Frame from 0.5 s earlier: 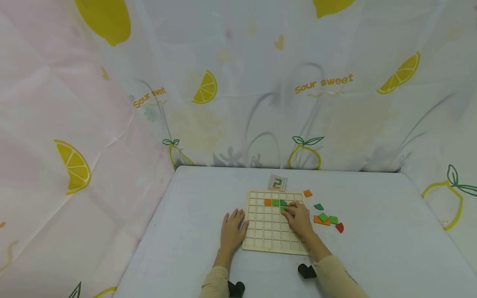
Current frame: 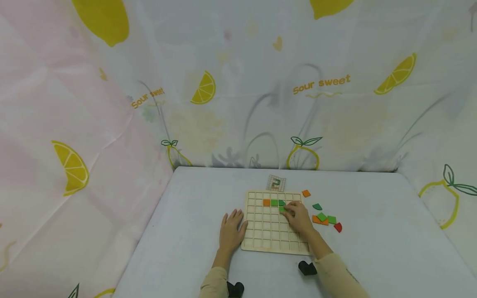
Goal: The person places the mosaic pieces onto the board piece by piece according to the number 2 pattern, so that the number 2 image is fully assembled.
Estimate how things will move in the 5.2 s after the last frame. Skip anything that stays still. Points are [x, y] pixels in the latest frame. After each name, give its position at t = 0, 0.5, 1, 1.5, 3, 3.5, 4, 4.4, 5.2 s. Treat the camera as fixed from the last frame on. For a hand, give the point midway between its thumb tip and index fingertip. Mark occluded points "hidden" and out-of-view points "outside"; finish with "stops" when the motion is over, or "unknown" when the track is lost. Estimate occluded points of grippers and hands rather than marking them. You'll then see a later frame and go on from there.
dark green quarter-circle tile: [317, 207] [317, 207] [317, 207] [317, 207] [325, 208] stops
right hand: [279, 211] [279, 211] [277, 210] [292, 203] [323, 210] [322, 211] stops

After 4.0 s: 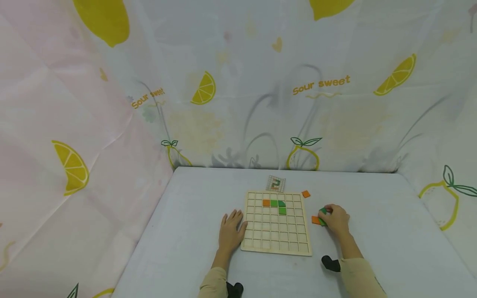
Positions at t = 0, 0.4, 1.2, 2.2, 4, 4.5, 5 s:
dark green quarter-circle tile: [323, 210] [321, 210] [324, 211] [323, 210] [292, 214] [282, 218] [282, 218]
right hand: [320, 212] [317, 211] [319, 212] [320, 212] [288, 216] [278, 220] [276, 220]

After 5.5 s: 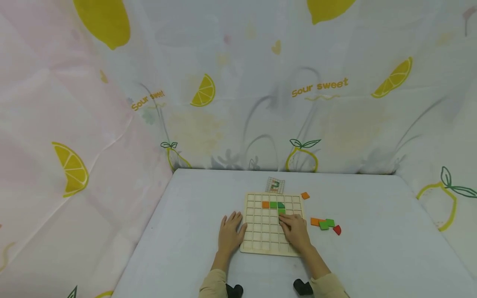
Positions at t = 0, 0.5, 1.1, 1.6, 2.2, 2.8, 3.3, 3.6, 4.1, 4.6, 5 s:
light green square tile: [324, 225] [324, 225] [324, 225] [324, 225] [324, 225] [324, 225] [320, 225] [312, 227] [312, 226] [312, 227] [316, 220]
right hand: [276, 221] [276, 223] [327, 224] [336, 231] [333, 231] [332, 230] [320, 230] [316, 229] [309, 229] [308, 229] [314, 222]

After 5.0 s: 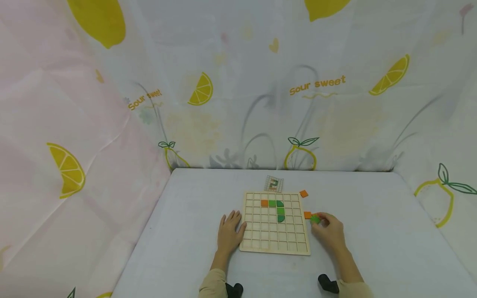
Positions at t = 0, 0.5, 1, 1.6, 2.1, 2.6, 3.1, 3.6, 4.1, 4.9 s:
light green square tile: [315, 219] [317, 209] [283, 211] [269, 218] [268, 218] [271, 220] stops
right hand: [313, 221] [315, 211] [281, 213] [264, 220] [262, 220] [265, 221] [265, 220] [269, 222] [273, 224] [329, 230]

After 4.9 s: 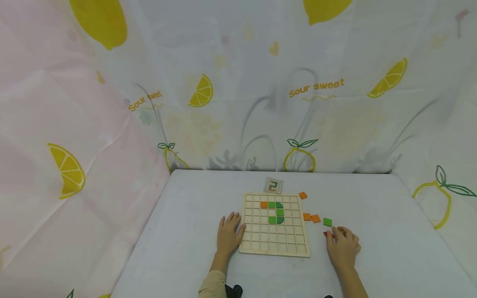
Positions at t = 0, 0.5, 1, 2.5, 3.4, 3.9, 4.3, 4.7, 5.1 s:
red quarter-circle tile: [327, 234] [330, 235] [334, 234] [331, 232] [330, 233] [331, 232] [316, 224] [290, 220] [272, 218]
right hand: [328, 231] [326, 236] [337, 236] [327, 234] [328, 234] [327, 233] [312, 227] [285, 221] [267, 217]

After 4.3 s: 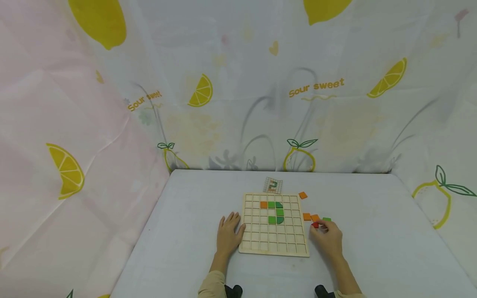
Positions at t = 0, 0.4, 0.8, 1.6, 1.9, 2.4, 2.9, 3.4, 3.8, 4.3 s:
red quarter-circle tile: [316, 224] [289, 220] [272, 218] [262, 218] [259, 218] [256, 220] stops
right hand: [311, 227] [285, 221] [267, 217] [257, 219] [254, 219] [252, 221] [254, 222] [255, 221] [256, 225] [252, 221]

